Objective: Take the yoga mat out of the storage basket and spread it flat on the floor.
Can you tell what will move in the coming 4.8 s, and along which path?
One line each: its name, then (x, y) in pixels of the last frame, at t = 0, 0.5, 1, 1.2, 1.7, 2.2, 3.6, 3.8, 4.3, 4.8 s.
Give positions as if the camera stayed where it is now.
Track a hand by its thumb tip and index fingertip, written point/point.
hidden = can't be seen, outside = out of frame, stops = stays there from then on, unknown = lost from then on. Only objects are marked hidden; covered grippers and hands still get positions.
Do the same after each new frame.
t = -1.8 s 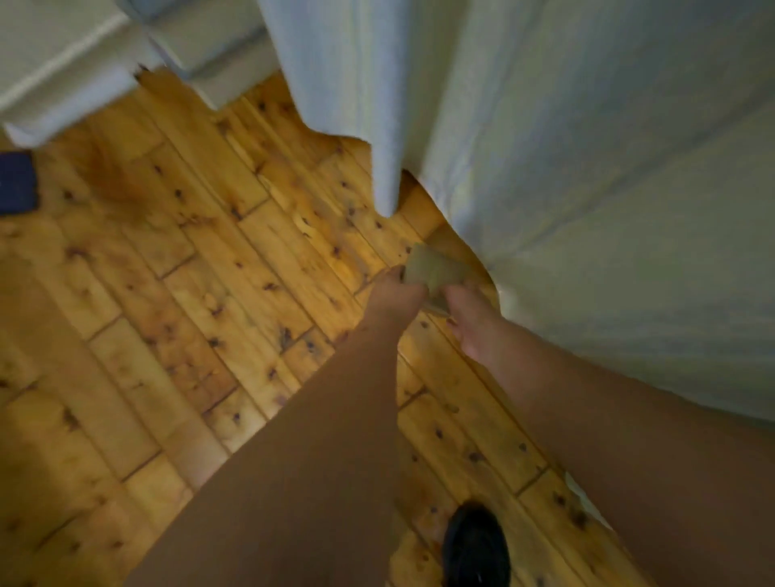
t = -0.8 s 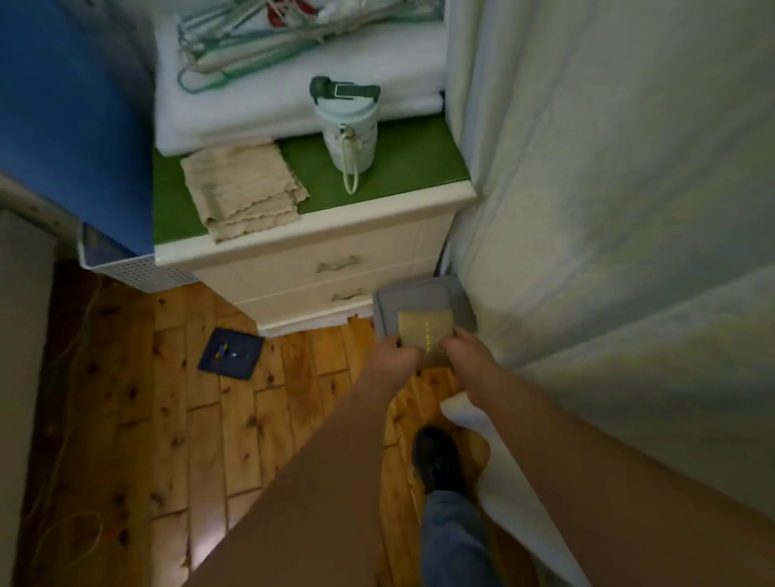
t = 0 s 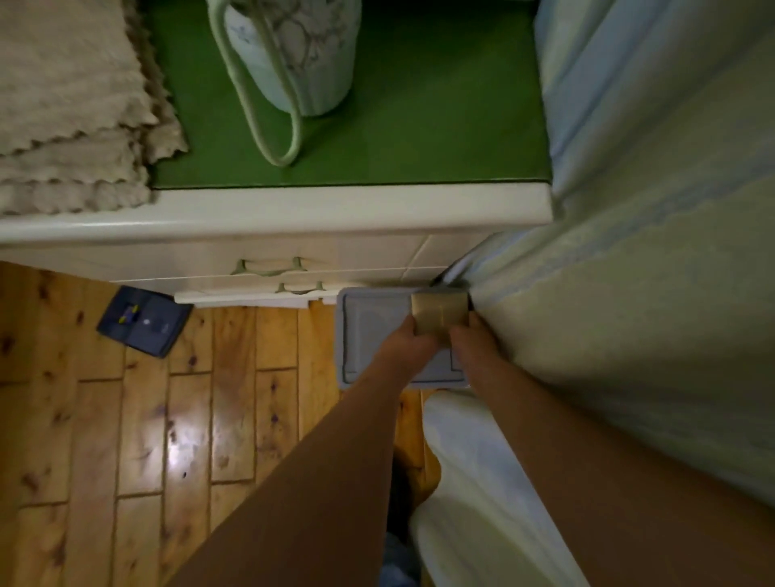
dark blue pouch: (144, 320) (144, 320) (144, 320) (144, 320) (152, 322) (43, 365) (436, 330) (439, 330) (445, 337) (445, 337)
left hand: (444, 338)/(428, 320) (240, 377)/(236, 371) outside (15, 364)/(27, 369) (121, 337)/(141, 340) outside (433, 348)/(431, 342) (428, 338)/(410, 329) (47, 415)/(59, 334) unknown
right hand: (446, 323)/(460, 316) (338, 378)/(357, 372) outside/(27, 311) (33, 320)/(68, 295) (134, 311)/(157, 302) outside/(39, 350) (455, 329)/(454, 334) (451, 337)/(459, 339) (212, 363)/(279, 343) unknown

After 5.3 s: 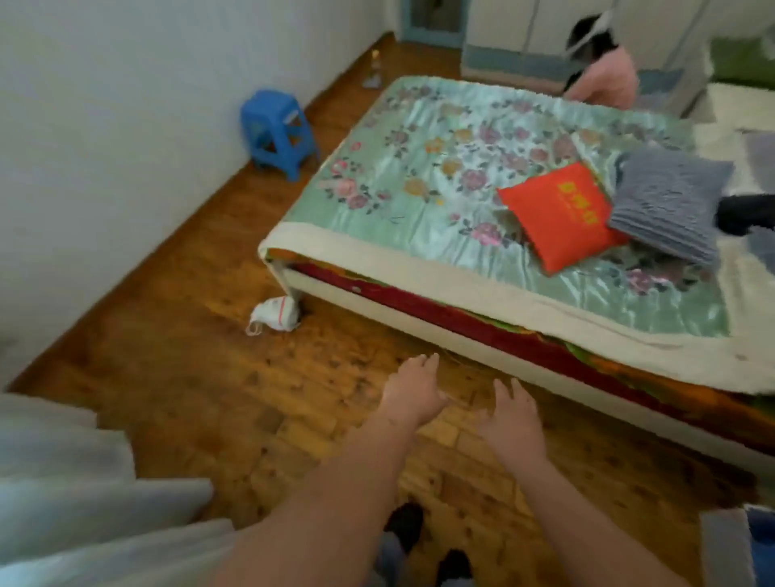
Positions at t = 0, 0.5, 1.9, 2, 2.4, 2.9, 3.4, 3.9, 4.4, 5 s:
white drawstring bag with red stripe: (277, 315) (277, 315) (277, 315) (279, 313) (239, 295) (192, 205) (239, 220) (384, 490) outside outside
left hand: (444, 387)/(435, 347) (214, 359)/(197, 336) unknown
right hand: (481, 405)/(499, 377) (267, 351)/(277, 321) (253, 320)/(255, 303) (260, 320)/(262, 308) (238, 276)/(243, 279) (191, 178)/(203, 185) (250, 200)/(264, 208) (411, 524)/(423, 519) outside outside

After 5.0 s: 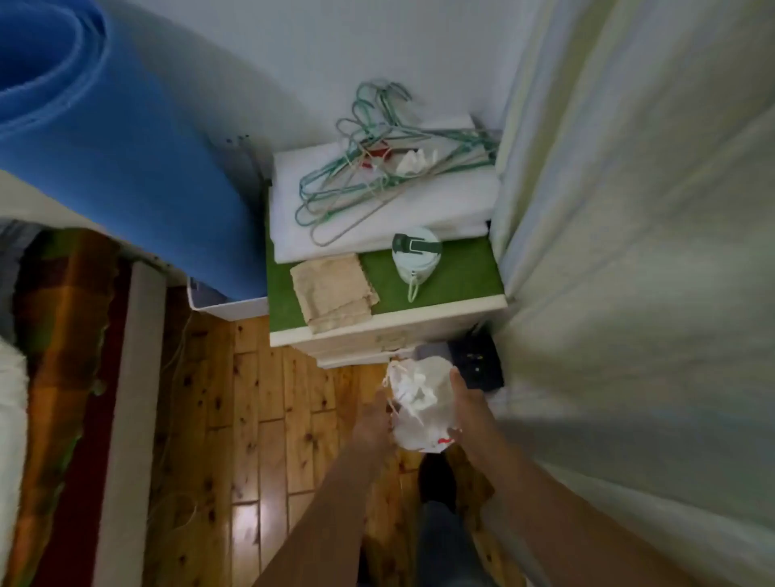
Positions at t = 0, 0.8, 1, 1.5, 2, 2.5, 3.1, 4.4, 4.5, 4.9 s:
white drawstring bag with red stripe: (423, 404) (435, 369) stops
blue yoga mat: (139, 157) (139, 157) (139, 157) (139, 157) (139, 157) (139, 157) (188, 182) (215, 220) (209, 212) (171, 159)
left hand: (392, 394)/(407, 404) (427, 387)/(422, 369) (414, 369)/(412, 363) (379, 353)/(363, 345) (146, 358)/(146, 353) outside outside outside outside outside
right hand: (450, 361)/(444, 391) (447, 358)/(453, 362) (454, 355)/(459, 361) (429, 350)/(443, 338) (193, 313)/(228, 299) outside (19, 14)/outside (26, 3)/(52, 5) outside outside

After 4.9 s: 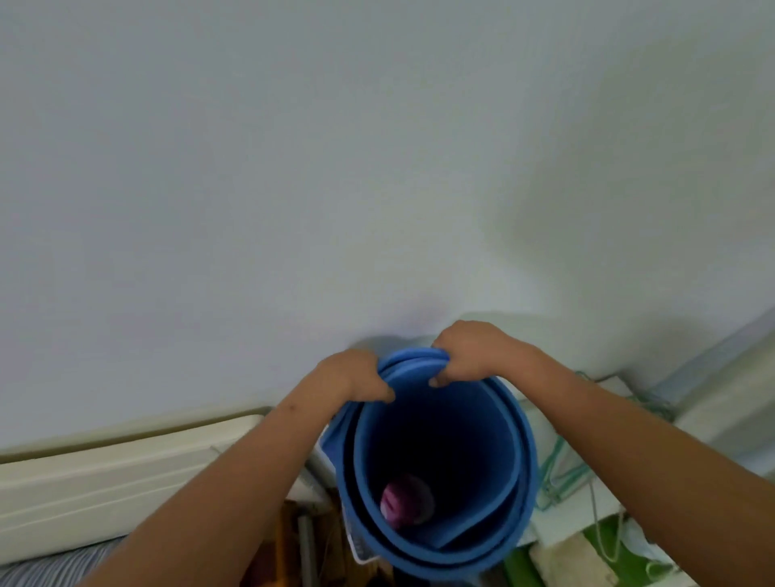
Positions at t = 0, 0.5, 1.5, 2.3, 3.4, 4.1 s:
blue yoga mat: (434, 464) (467, 451) outside outside hidden outside
left hand: (393, 397)/(376, 378) (430, 387)/(411, 374) outside unknown
right hand: (430, 380)/(446, 364) (460, 369)/(472, 347) outside unknown

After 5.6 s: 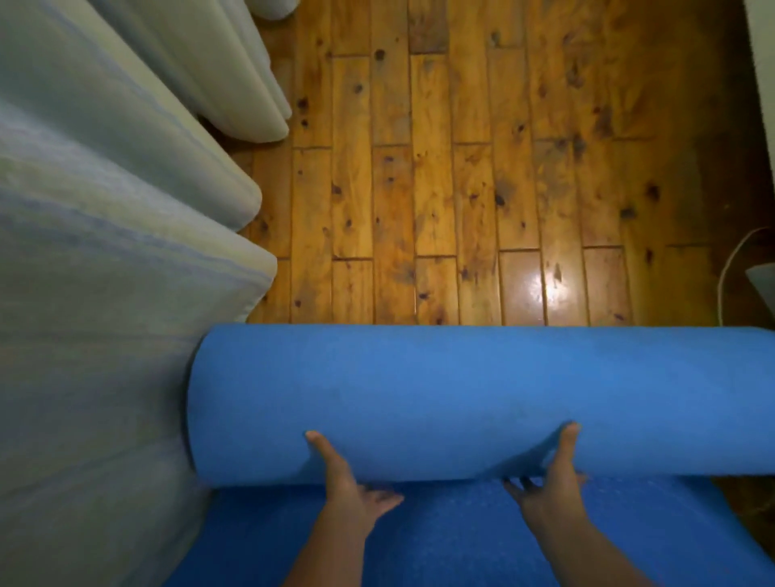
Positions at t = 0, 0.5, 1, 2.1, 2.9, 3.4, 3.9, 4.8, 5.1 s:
blue yoga mat: (478, 418) (444, 156) (444, 156) (444, 156) (444, 156) (444, 156) (444, 156) outside outside
left hand: (313, 427)/(364, 452) outside outside unknown
right hand: (571, 419)/(558, 445) outside (551, 92)/(613, 65) unknown

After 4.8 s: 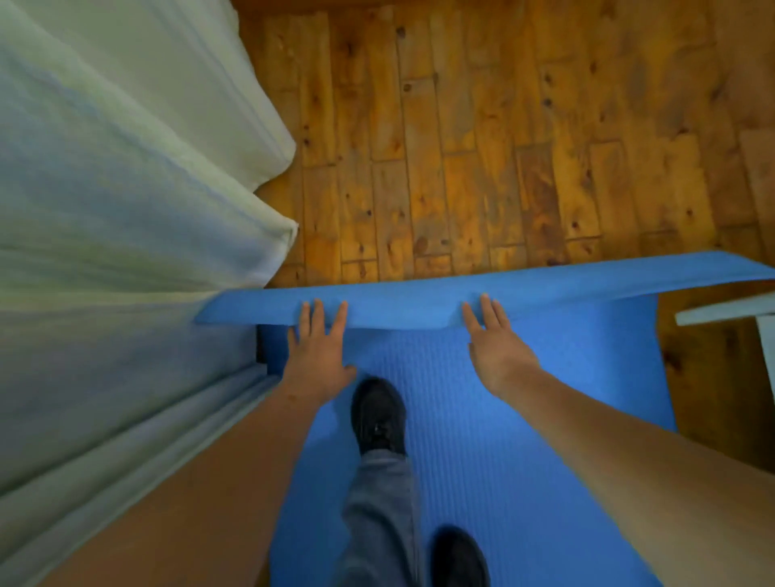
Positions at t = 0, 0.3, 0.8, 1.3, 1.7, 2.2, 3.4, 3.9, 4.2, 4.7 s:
blue yoga mat: (466, 405) (447, 345) (426, 254) outside outside outside (465, 273) (450, 294) (445, 271) (446, 284)
left hand: (354, 363)/(338, 299) (375, 279)/(383, 226) (409, 242)/(399, 207) (503, 180)/(504, 149) (750, 108)/(774, 107) (737, 31)/(759, 86) (430, 204)/(418, 235) (418, 197)/(402, 224) (402, 167)/(384, 191) (394, 144)/(397, 192)
right hand: (481, 347)/(469, 299) (460, 246)/(470, 204) (427, 228)/(450, 196) (517, 188)/(562, 173) (718, 134)/outside (673, 157)/(717, 218) (346, 206)/(362, 233) (350, 202)/(351, 230) (332, 165)/(341, 200) (351, 156)/(349, 199)

